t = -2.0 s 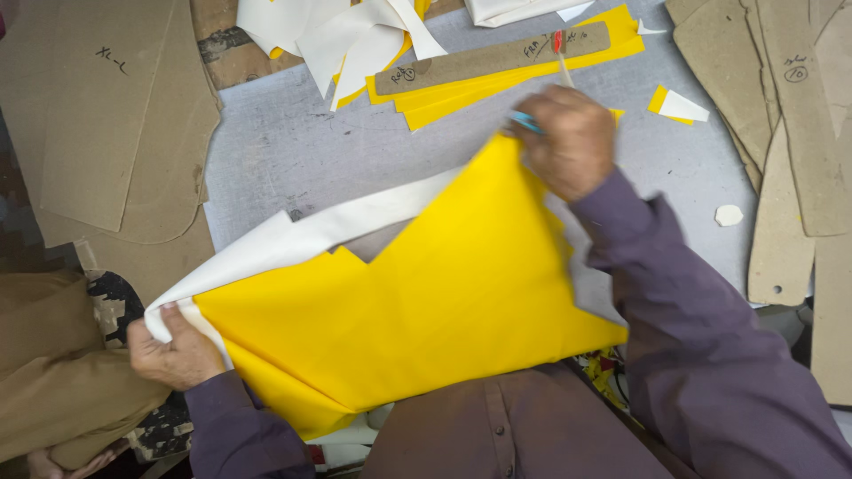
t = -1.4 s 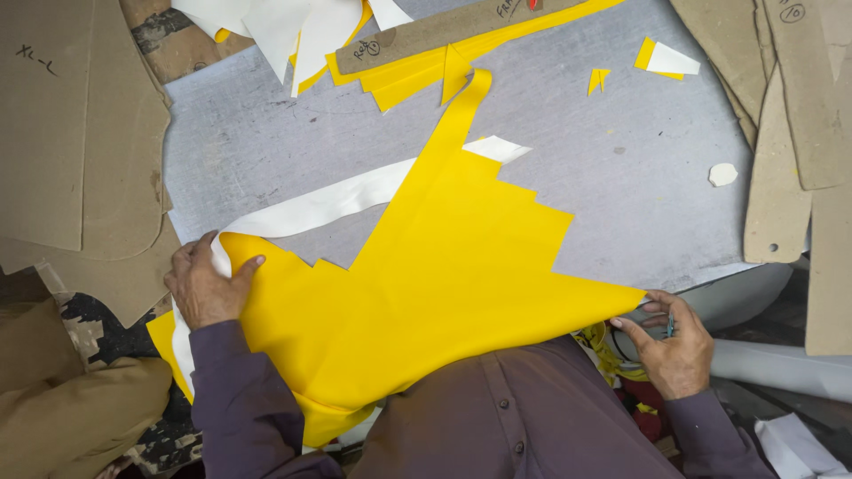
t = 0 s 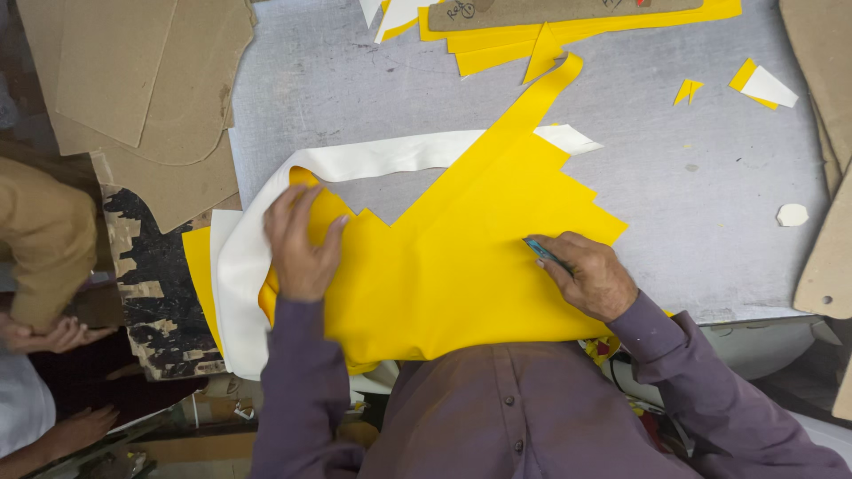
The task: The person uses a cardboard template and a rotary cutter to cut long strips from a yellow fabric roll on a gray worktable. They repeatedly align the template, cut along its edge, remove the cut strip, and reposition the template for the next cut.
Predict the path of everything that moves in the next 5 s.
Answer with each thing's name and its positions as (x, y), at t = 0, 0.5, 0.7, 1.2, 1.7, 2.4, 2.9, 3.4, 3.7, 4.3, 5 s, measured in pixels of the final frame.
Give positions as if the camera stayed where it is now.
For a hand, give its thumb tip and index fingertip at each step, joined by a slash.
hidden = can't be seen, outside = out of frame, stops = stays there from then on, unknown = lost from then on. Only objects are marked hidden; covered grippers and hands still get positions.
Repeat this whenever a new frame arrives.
large yellow fabric sheet with white backing: (426, 279) (436, 275) (441, 271) (460, 265) (462, 267) (432, 279) (432, 279) (432, 279) (432, 279) (449, 277) (458, 280)
blue-handled cutting knife: (546, 253) (601, 236) (585, 220) hidden hidden (560, 244) hidden hidden hidden (630, 234) (645, 235)
left hand: (346, 221)/(321, 190) (310, 113)/(300, 98) (378, 135)/(377, 99) (491, 153)/(542, 71) (490, 149)/(538, 79) (438, 198)/(488, 126) (411, 218)/(478, 133) (412, 218)/(478, 136) (411, 217)/(476, 139) (495, 171)/(488, 153) (501, 161)/(484, 135)
right hand: (545, 261)/(537, 235) (587, 243)/(589, 212) (578, 223)/(578, 192) (517, 142)/(507, 115) (605, 227)/(592, 196) (570, 263)/(561, 236) (451, 219)/(439, 184) (486, 235)/(470, 209) (580, 305)/(560, 271) (605, 236)/(619, 211) (607, 278)/(582, 275)

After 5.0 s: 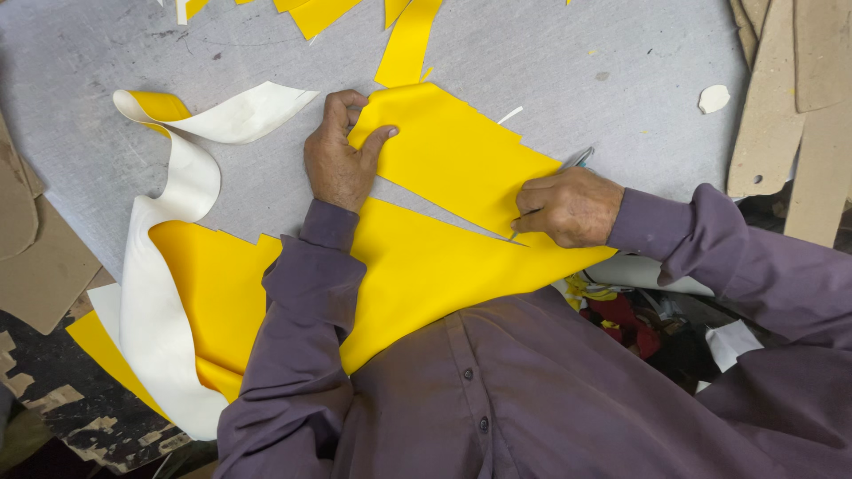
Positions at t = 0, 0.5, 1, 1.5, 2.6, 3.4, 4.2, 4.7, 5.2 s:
large yellow fabric sheet with white backing: (393, 273) (377, 274) (377, 274) (377, 274) (341, 283) (363, 278) (360, 286) (387, 254) (404, 232)
blue-handled cutting knife: (570, 165) (634, 72) (566, 154) (478, 68) outside (654, 244) (655, 278) (645, 150) (681, 193)
rectangular yellow fabric piece: (455, 157) (460, 154) (461, 151) (337, 114) (72, 79) stops
left hand: (394, 127)/(362, 104) (393, 127)/(360, 109) (392, 138)/(369, 90) (211, 131)/(223, 121) (163, 247)/(155, 238) (229, 265)/(137, 236) (186, 271)/(168, 256) (143, 255)/(128, 256) (184, 257)/(150, 259)
right hand: (543, 222)/(517, 226) (595, 134)/(562, 139) (532, 167)/(547, 146) (433, 84)/(435, 70) outside (609, 268)/(625, 235) (619, 264)/(615, 257) (624, 164)/(650, 138) (651, 190)/(667, 195)

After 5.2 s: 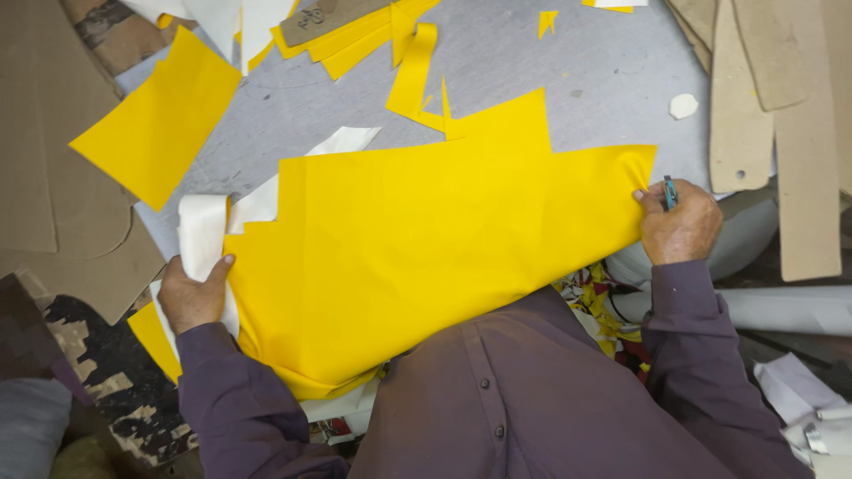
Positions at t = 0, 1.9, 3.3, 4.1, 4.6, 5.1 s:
large yellow fabric sheet with white backing: (413, 239) (366, 229) (310, 218) stops
blue-handled cutting knife: (668, 194) hidden (512, 187) (519, 187) stops
long cardboard strip template: (335, 13) outside (365, 177) (359, 171) (373, 173) (356, 175)
left hand: (227, 258)/(201, 259) (283, 207)/(267, 191) (309, 237)/(290, 204) (288, 234)/(279, 204) (290, 236)/(291, 215) (292, 234)/(269, 199)
right hand: (640, 194)/(655, 197) outside (493, 182)/(488, 153) (515, 173)/(502, 158) stops

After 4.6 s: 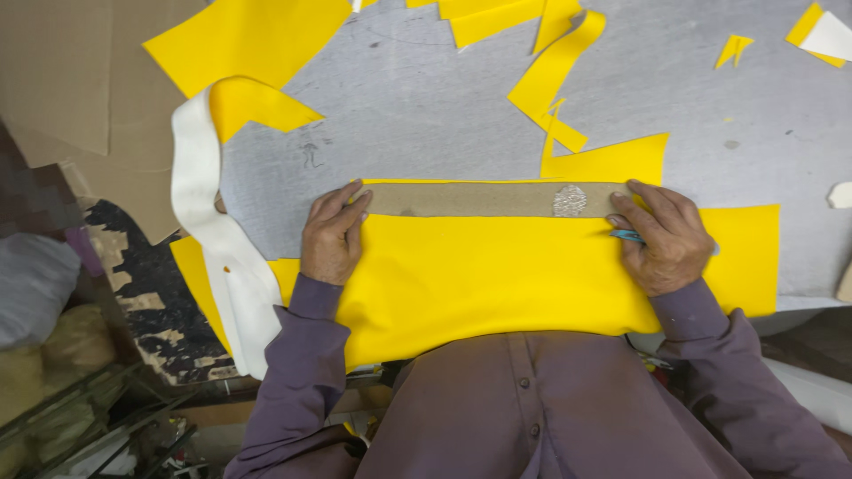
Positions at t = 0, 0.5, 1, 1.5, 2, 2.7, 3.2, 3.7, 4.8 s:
blue-handled cutting knife: (627, 236) (628, 233) (628, 227) (627, 249) (628, 234) (624, 233) (626, 211) (628, 189) (644, 225)
long cardboard strip template: (498, 200) (495, 199) (493, 199) (498, 203) (492, 199) (495, 198) (483, 197) (475, 199) (488, 201)
left hand: (361, 213)/(368, 193) (363, 212)/(351, 170) (359, 211)/(355, 164) (346, 208)/(356, 194) (364, 218)/(365, 195) (366, 213)/(369, 194) (507, 240)/(535, 204) (508, 237)/(535, 203) (588, 226)/(621, 198)
right hand: (620, 216)/(617, 196) (620, 215)/(620, 195) (616, 209)/(624, 182) (637, 235)/(616, 217) (620, 215)/(614, 193) (615, 214)/(616, 193) (587, 204)/(563, 180) (553, 196)/(541, 179) (636, 217)/(648, 194)

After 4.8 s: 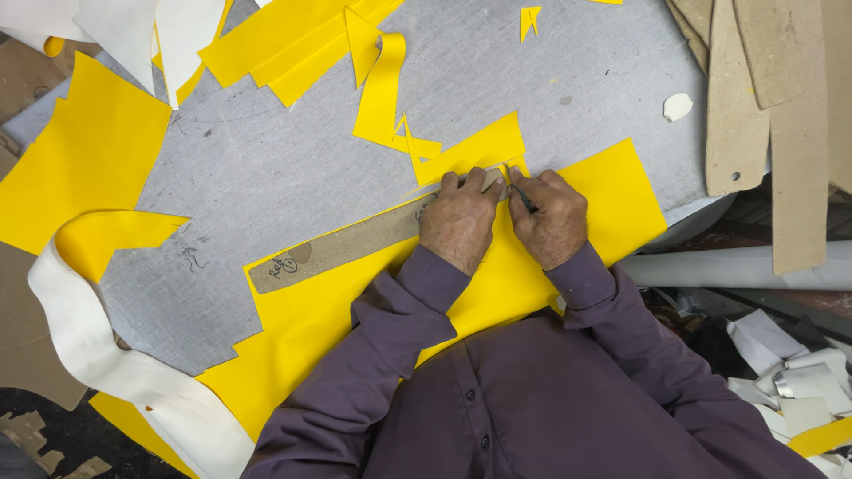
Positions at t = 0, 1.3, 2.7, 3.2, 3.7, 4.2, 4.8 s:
blue-handled cutting knife: (523, 198) (461, 236) (420, 246) (528, 208) (544, 175) (523, 125) (551, 200)
long cardboard strip template: (382, 230) (394, 224) (392, 222) (386, 230) (390, 227) (371, 167) (364, 215)
long yellow fabric strip with white backing: hidden hidden hidden hidden hidden (384, 184) (322, 93)
left hand: (480, 216)/(497, 180) (292, 257)/(320, 245) (313, 245)/(318, 239) (296, 257)/(322, 245) (285, 287)/(274, 232) (240, 242)/(233, 217) (213, 207)/(199, 183)
right hand: (514, 193)/(513, 170) (476, 241)/(457, 227) (366, 266)/(341, 257) (471, 229)/(448, 221) (548, 188)/(529, 171) (496, 136)/(486, 119) (519, 158)/(508, 155)

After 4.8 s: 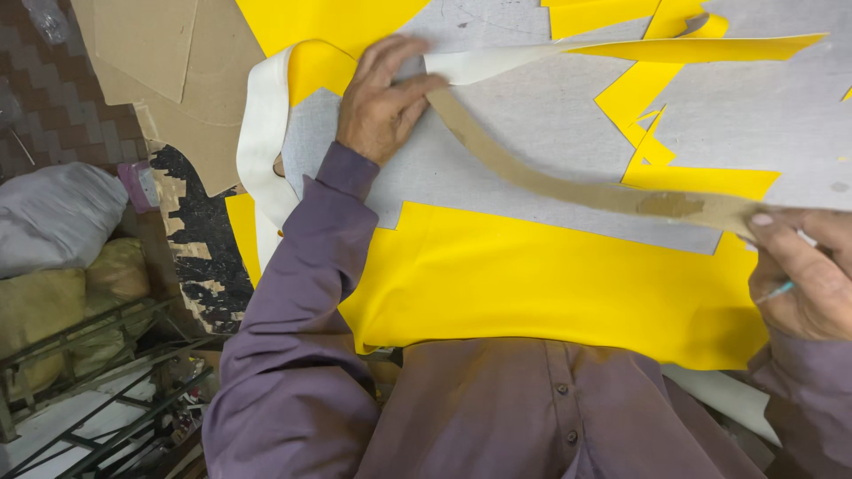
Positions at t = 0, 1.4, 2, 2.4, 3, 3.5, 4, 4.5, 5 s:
large yellow fabric sheet with white backing: (526, 286) (505, 308) (492, 314) (478, 298) stops
blue-handled cutting knife: (780, 289) (666, 290) (664, 297) (603, 274) (472, 263) (489, 268) (576, 295) (660, 316) (795, 344)
long cardboard strip template: (566, 190) (533, 247) (530, 253) (525, 250) (530, 248) (541, 248) (534, 248) (527, 248) (535, 251)
long yellow fabric strip with white backing: (599, 49) (573, 74) stops
left hand: (427, 101)/(437, 74) (398, 235)/(372, 202) (394, 241)/(399, 219) (402, 214)/(438, 220) (438, 220)/(470, 231) (437, 206)/(484, 226) (430, 203)/(482, 228) (429, 208)/(477, 228) (421, 208)/(479, 228)
right hand: (771, 227)/(766, 219) (652, 286)/(668, 274) (651, 294)/(664, 281) (603, 286)/(608, 271) (415, 249)/(398, 232) (428, 257)/(419, 237) (509, 279)/(497, 259) (586, 298)/(574, 276) (701, 328)/(691, 298)

